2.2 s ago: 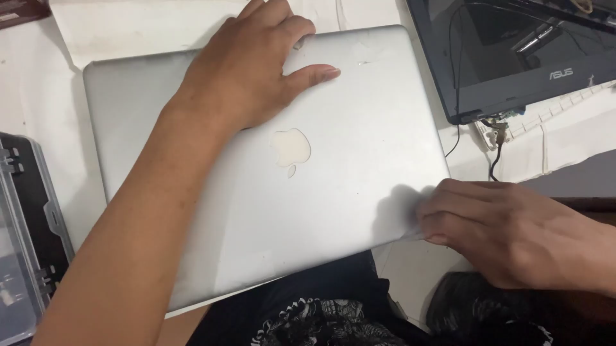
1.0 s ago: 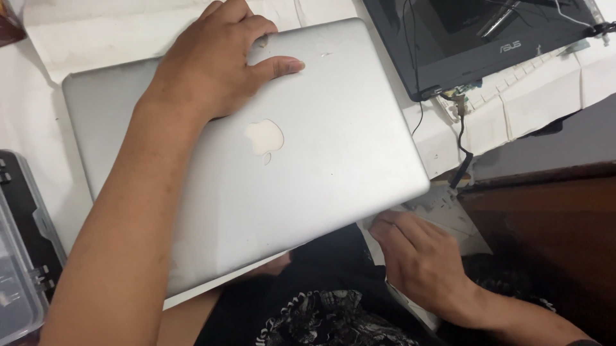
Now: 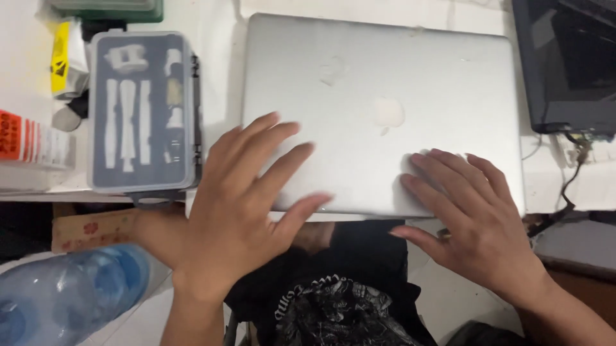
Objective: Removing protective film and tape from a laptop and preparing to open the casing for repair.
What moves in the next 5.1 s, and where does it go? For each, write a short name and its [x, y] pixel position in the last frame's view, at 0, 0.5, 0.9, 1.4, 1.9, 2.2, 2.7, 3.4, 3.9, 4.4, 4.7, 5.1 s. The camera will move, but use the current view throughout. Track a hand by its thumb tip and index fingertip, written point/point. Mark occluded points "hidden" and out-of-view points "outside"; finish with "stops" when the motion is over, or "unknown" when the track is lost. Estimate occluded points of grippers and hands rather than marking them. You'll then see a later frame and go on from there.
clear tape strip: hidden hidden hidden hidden hidden hidden hidden hidden [323, 219] [341, 212] [348, 209] [355, 217]
left hand: [330, 197]/[308, 150] [326, 220]/[273, 171] [328, 220]/[275, 173] [327, 221]/[276, 173] [329, 221]/[278, 173] [327, 222]/[277, 173] [330, 225]/[278, 177] [331, 227]/[281, 179] [336, 232]/[287, 183] [353, 225]/[332, 207] [338, 215]/[343, 215] [339, 226]/[350, 228]
right hand: [391, 231]/[406, 180] [329, 231]/[299, 194] [325, 228]/[316, 199] [325, 234]/[321, 187] [323, 231]/[305, 187] [337, 206]/[308, 199] [329, 209]/[312, 197] [331, 203]/[322, 204] [353, 231]/[342, 232] [388, 180]/[379, 144] [387, 155]/[388, 119] [385, 147]/[385, 113]

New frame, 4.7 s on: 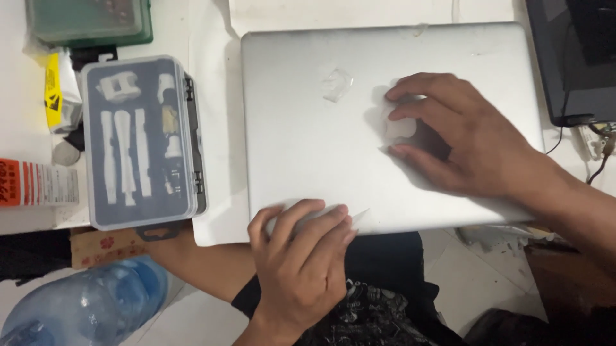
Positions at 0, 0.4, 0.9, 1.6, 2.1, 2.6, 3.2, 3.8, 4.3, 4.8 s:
clear tape strip: [354, 221] [358, 230] [358, 251] [355, 252] [346, 248] stops
left hand: [345, 225]/[350, 224] [346, 239]/[358, 237] [340, 263]/[351, 250] [347, 267]/[342, 254] [309, 228]/[292, 194] [320, 246]/[239, 182] [307, 246]/[242, 183] [310, 243]/[244, 184] [306, 244]/[249, 189] [291, 231]/[270, 213]
right hand: [393, 155]/[391, 117] [390, 147]/[388, 111] [391, 147]/[385, 111] [391, 147]/[387, 108] [392, 146]/[388, 108] [329, 259]/[291, 195] [292, 252]/[270, 203] [282, 256]/[244, 199] [295, 253]/[289, 219] [347, 167]/[341, 134]

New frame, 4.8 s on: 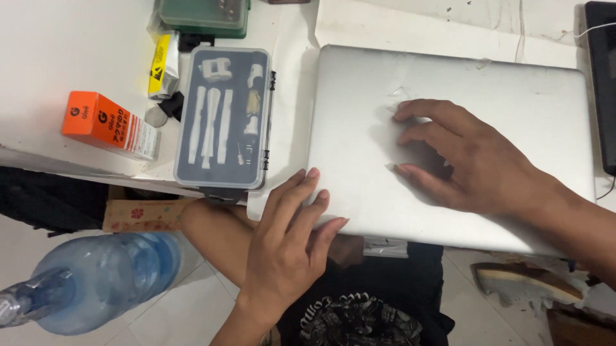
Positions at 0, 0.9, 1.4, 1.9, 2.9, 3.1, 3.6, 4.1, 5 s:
left hand: [343, 218]/[326, 198] [329, 210]/[323, 184] [322, 199]/[321, 197] [312, 182]/[315, 196] [318, 188]/[313, 195] [313, 191]/[312, 201] [326, 210]/[320, 188] [325, 198]/[323, 206] [351, 221]/[334, 185]

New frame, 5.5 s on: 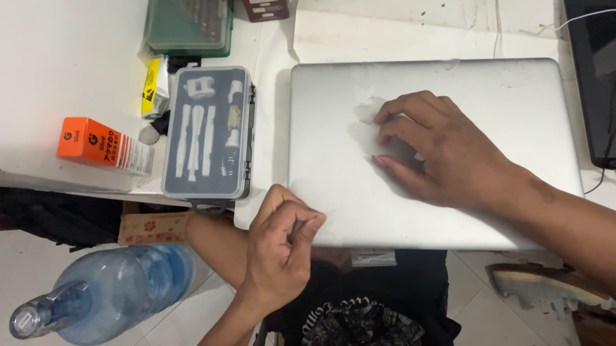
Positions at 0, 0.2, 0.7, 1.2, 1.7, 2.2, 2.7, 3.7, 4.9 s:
clear tape strip: [322, 219] [326, 220] [328, 240] [327, 260] [324, 264] [322, 268] [319, 274] [323, 250] [323, 250]
left hand: [317, 215]/[316, 224] [318, 218]/[315, 232] [317, 241]/[307, 252] [311, 267]/[315, 267] [307, 273]/[312, 269] [315, 287]/[317, 282] [318, 299]/[319, 296] [315, 335]/[316, 308] [416, 255]/[379, 178]
right hand: [378, 164]/[380, 143] [378, 157]/[380, 139] [377, 159]/[380, 139] [378, 158]/[380, 139] [377, 157]/[382, 138] [377, 160]/[380, 139] [379, 158]/[382, 139] [391, 114]/[385, 104] [430, 241]/[465, 204]

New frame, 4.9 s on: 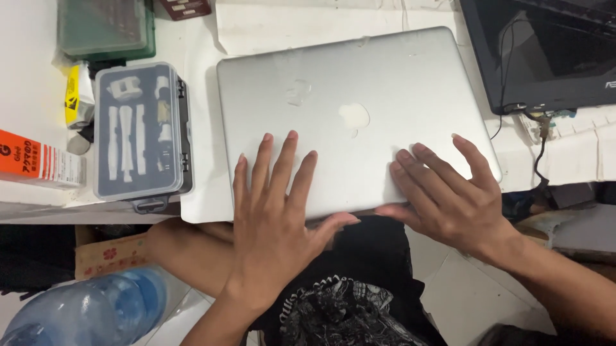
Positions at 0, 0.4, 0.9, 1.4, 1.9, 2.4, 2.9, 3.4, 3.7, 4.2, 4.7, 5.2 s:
silver MacBook laptop: [352, 123] [348, 118] [347, 118] [346, 112] stops
clear tape strip: hidden hidden hidden hidden hidden hidden [446, 196] [446, 196] [446, 196] [448, 193] [449, 190] [453, 179]
clear tape strip: [307, 221] [307, 221] [308, 220] [315, 211] hidden hidden hidden hidden hidden hidden hidden hidden
left hand: [358, 220]/[313, 154] [361, 222]/[349, 221] [371, 238]/[353, 203] [379, 240]/[350, 200] [348, 197]/[332, 173] [358, 200]/[324, 157] [333, 184]/[353, 166] [347, 166]/[335, 141] [296, 89]/[293, 71] [294, 71]/[286, 73] [322, 91]/[311, 60] [445, 185]/[434, 160]
right hand: [371, 207]/[394, 167] [362, 204]/[385, 167] [359, 205]/[384, 168] [383, 184]/[382, 161] [365, 193]/[383, 167] [356, 211]/[360, 196] [341, 226]/[358, 206] [361, 224]/[374, 209] [424, 202]/[441, 181] [436, 193]/[458, 188] [455, 188]/[459, 187] [450, 178]/[453, 170]

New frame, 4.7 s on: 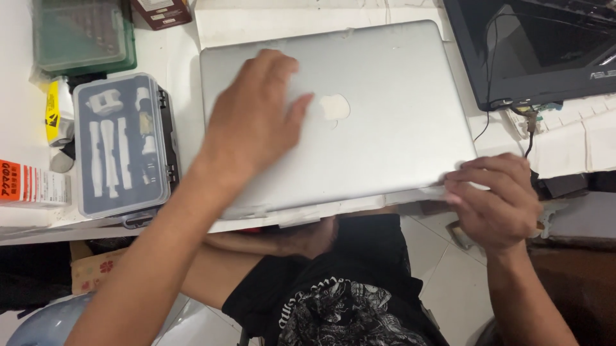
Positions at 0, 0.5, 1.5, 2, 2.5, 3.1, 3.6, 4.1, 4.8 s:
silver MacBook laptop: [333, 114] [333, 114] [333, 114] [333, 114] [333, 114] [332, 119] [349, 127] [353, 125] [354, 124]
clear tape strip: [438, 191] [440, 181] [440, 171] [441, 173] [442, 166] [424, 194] stops
clear tape strip: [241, 218] [241, 218] [241, 218] [241, 218] [241, 218] hidden hidden [282, 247] [286, 270]
left hand: [306, 97]/[293, 67] [434, 187]/[422, 162] [427, 166]/[412, 169] [424, 164]/[414, 147] [401, 212]/[441, 172] [271, 162]/[230, 124] [334, 277]/[284, 209] [261, 265]/[286, 250] [287, 303]/[297, 270]
right hand: [445, 188]/[448, 186] [439, 179]/[442, 170] [436, 164]/[444, 156] [437, 162]/[453, 156] [450, 143]/[459, 149] [398, 221]/[378, 205] [396, 192]/[399, 173] [380, 182]/[397, 180] [382, 180]/[401, 162]

